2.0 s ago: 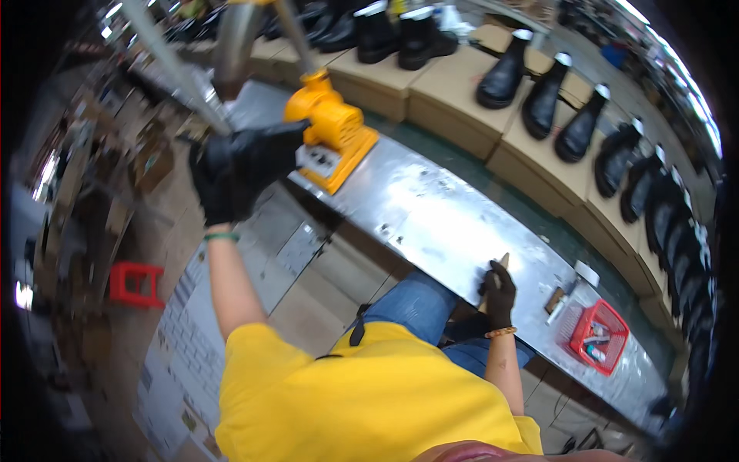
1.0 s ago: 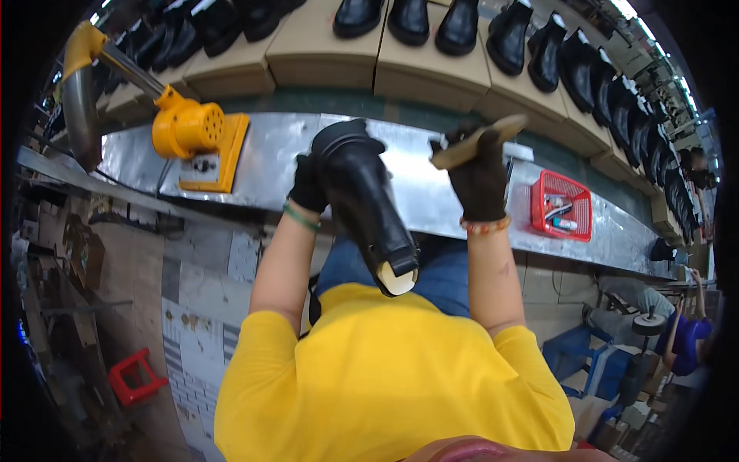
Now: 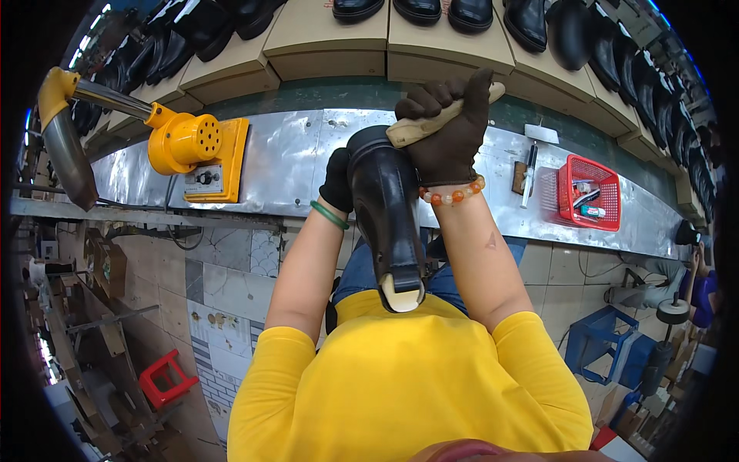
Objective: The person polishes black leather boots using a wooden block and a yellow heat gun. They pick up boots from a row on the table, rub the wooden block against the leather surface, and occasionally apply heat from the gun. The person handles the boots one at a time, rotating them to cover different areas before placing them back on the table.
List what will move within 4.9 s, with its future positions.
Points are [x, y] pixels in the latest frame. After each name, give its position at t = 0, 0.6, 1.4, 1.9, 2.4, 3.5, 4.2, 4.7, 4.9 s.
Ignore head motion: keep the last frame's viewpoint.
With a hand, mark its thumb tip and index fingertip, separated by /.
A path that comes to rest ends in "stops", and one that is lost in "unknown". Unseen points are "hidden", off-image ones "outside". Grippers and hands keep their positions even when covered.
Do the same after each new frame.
black leather ankle boot: [387, 214] [423, 228] [432, 217] [417, 202] [379, 196] [385, 200] [383, 143] [382, 151] [380, 150]
tapered wooden block: [442, 117] [465, 117] [503, 117] [503, 142] [489, 176] [471, 193] [468, 213] [472, 188] [472, 184]
left hand: [322, 145]/[387, 136] [384, 148]/[419, 137] [389, 138]/[444, 146] [371, 137]/[433, 144] [367, 130]/[388, 138] [324, 152]/[383, 143] [349, 119]/[369, 107] [331, 114]/[354, 106] [333, 109]/[356, 102]
right hand: [496, 75]/[460, 97] [516, 72]/[486, 91] [513, 73]/[486, 98] [527, 111]/[506, 121] [502, 143]/[488, 156] [481, 168]/[465, 169] [460, 190]/[453, 187] [449, 185]/[460, 162] [448, 184]/[463, 161]

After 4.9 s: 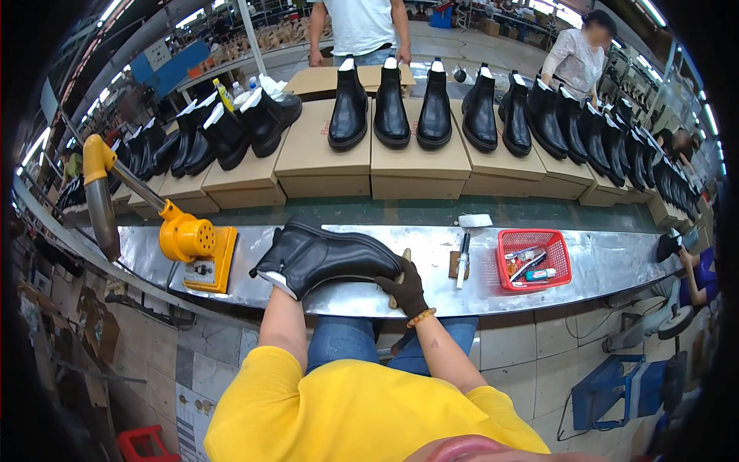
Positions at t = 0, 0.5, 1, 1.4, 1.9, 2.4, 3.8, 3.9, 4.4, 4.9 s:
black leather ankle boot: [323, 259] [319, 261] [321, 262] [320, 266] [330, 281] [313, 280] [305, 269] [306, 268] [319, 277] [301, 245]
tapered wooden block: [401, 278] [398, 282] [397, 283] [395, 283] [395, 284] [389, 290] [382, 288] [383, 287] [381, 285] [364, 233]
left hand: [289, 227]/[308, 220] [285, 230]/[304, 224] [282, 230]/[302, 225] [283, 235]/[303, 232] [299, 248]/[301, 249] [393, 263]/[382, 256] [398, 256]/[396, 253] [399, 256]/[396, 252] [358, 283]/[353, 231] [303, 244]/[291, 198]
right hand: [378, 281]/[393, 261] [376, 281]/[393, 260] [376, 281]/[389, 262] [377, 280]/[390, 259] [382, 277]/[396, 256] [380, 281]/[392, 258] [380, 272]/[389, 257] [381, 272]/[389, 257] [373, 270]/[382, 255] [349, 222]/[352, 204]

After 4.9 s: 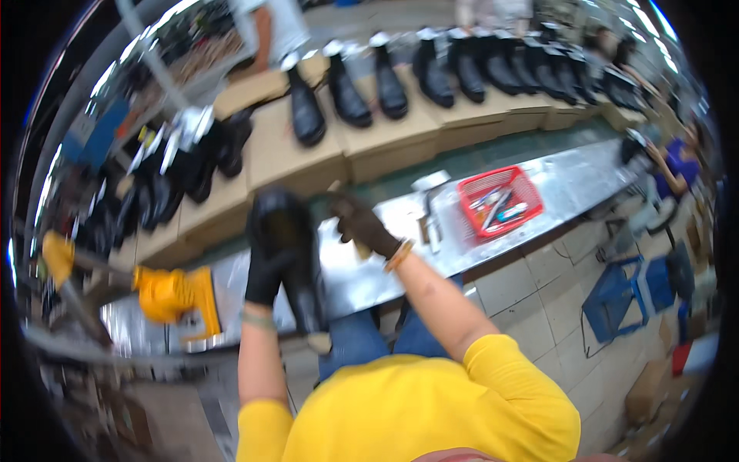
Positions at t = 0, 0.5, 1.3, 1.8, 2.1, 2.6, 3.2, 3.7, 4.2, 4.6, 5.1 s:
black leather ankle boot: [291, 254] [283, 253] [282, 262] [288, 257] [299, 219] [283, 101] [298, 98] [313, 96] stops
tapered wooden block: [350, 222] [410, 228] [390, 239] [395, 225] [395, 225] [395, 225] [395, 225] [395, 225] [396, 217] [404, 229] [373, 227]
left hand: [294, 253]/[265, 211] [305, 236]/[259, 213] [251, 238]/[249, 218] [238, 237]/[237, 226] [284, 262]/[295, 249] [287, 134]/[294, 131] [314, 141]/[294, 144] [373, 231]/[356, 211] [367, 227]/[348, 209] [363, 225]/[348, 208] [346, 224]/[349, 218]
right hand: [330, 216]/[325, 197] [391, 232]/[384, 208] [373, 224]/[351, 227] [361, 201]/[349, 200] [356, 162]/[339, 168] [357, 246]/[355, 237] [365, 266]/[362, 261] [367, 265]/[366, 260] [376, 254]/[376, 234] [384, 246]/[379, 233] [361, 241]/[366, 236]

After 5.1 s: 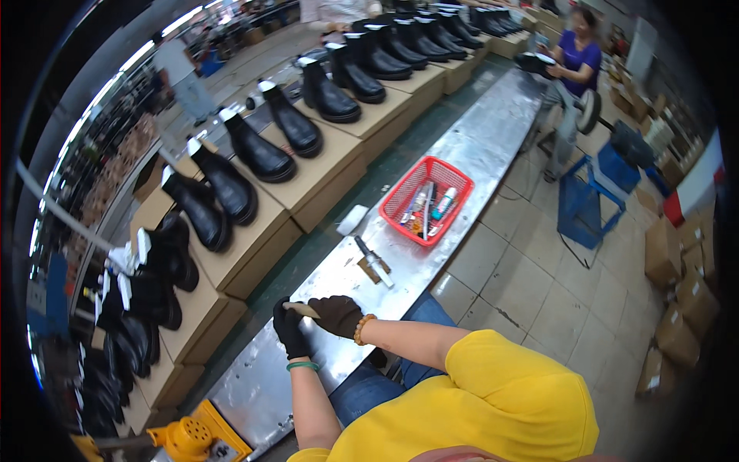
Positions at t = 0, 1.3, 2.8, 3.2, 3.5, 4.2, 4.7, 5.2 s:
black leather ankle boot: [170, 254] [175, 252] [184, 272] [239, 385] [256, 401] [262, 339] [251, 442] outside
tapered wooden block: [309, 311] [275, 315] [276, 324] [288, 310] [263, 345] [243, 382] [303, 352] [311, 366]
left hand: [291, 308]/[291, 300] [193, 260]/[165, 267] [175, 280]/[164, 285] [218, 414]/[206, 403] [236, 414]/[226, 403] [228, 383]/[205, 341] outside outside
right hand: [314, 314]/[316, 307] [292, 327]/[306, 316] [289, 326]/[300, 316] [294, 312]/[302, 300] [279, 342]/[268, 320] [279, 346]/[255, 307] [308, 303]/[307, 318] [314, 327]/[321, 335]

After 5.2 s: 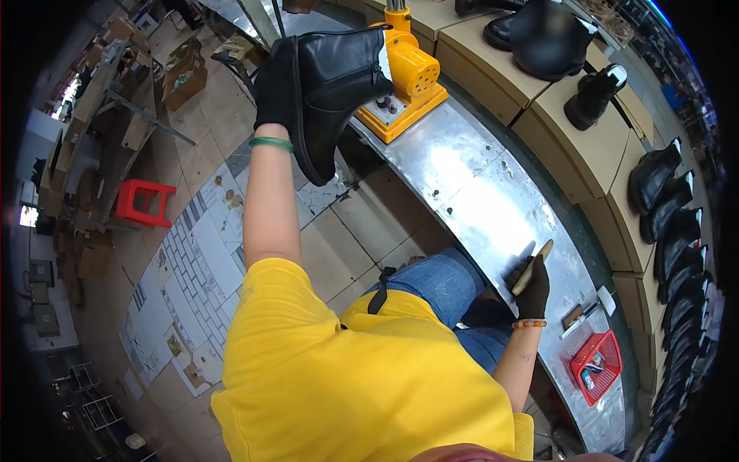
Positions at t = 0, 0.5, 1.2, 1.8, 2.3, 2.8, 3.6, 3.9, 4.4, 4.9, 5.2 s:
black leather ankle boot: [327, 92] [318, 90] [513, 298] [517, 305] [507, 310] [499, 228] [501, 247] [507, 245] [520, 254] [512, 238] [474, 184]
tapered wooden block: [532, 268] [530, 271] [589, 252] [579, 255] [586, 252] [541, 309] [548, 326] [552, 333] [581, 330] [566, 320] [518, 292]
left hand: [284, 50]/[290, 48] [267, 52]/[276, 49] [528, 229]/[544, 234] [534, 239]/[549, 246] [529, 241]/[541, 248] [479, 137]/[543, 157] [477, 153]/[511, 165] [479, 160]/[511, 173] [483, 177]/[506, 191] [497, 199]/[506, 192] [463, 215]/[486, 208]
right hand: [540, 257]/[527, 260] [533, 260]/[530, 253] [636, 252]/[621, 247] [627, 251]/[600, 251] [609, 228]/[590, 248] [549, 288]/[542, 274] [548, 315]/[553, 296] [557, 316]/[566, 300] [586, 312]/[602, 300] [563, 305]/[567, 294] [510, 277]/[521, 269]

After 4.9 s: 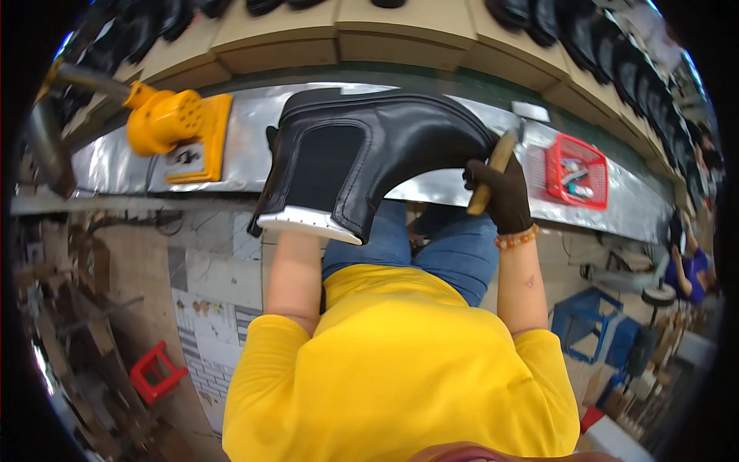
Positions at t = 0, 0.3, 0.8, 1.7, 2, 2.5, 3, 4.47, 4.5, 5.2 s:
black leather ankle boot: [364, 154] [285, 150] [179, 224] [234, 184] [401, 174] [403, 184] [401, 190] [503, 94] [503, 95] [522, 35]
tapered wooden block: [492, 172] [416, 192] [385, 187] [412, 180] [474, 129] [462, 113] [453, 102] [483, 156] [485, 155] [509, 85]
left hand: [319, 139]/[330, 120] [299, 184]/[317, 155] [210, 234]/[196, 225] [233, 206]/[243, 181] [391, 196]/[401, 182] [398, 218]/[416, 203] [397, 223]/[416, 213] [466, 90]/[462, 53] [463, 89]/[463, 54] [389, 177]/[380, 145]
right hand: [472, 163]/[471, 147] [393, 189]/[401, 169] [362, 168]/[363, 168] [410, 150]/[404, 140] [487, 104]/[470, 101] [500, 83]/[462, 84] [459, 63]/[447, 82] [494, 103]/[488, 89] [505, 102]/[495, 90] [536, 40]/[526, 35]

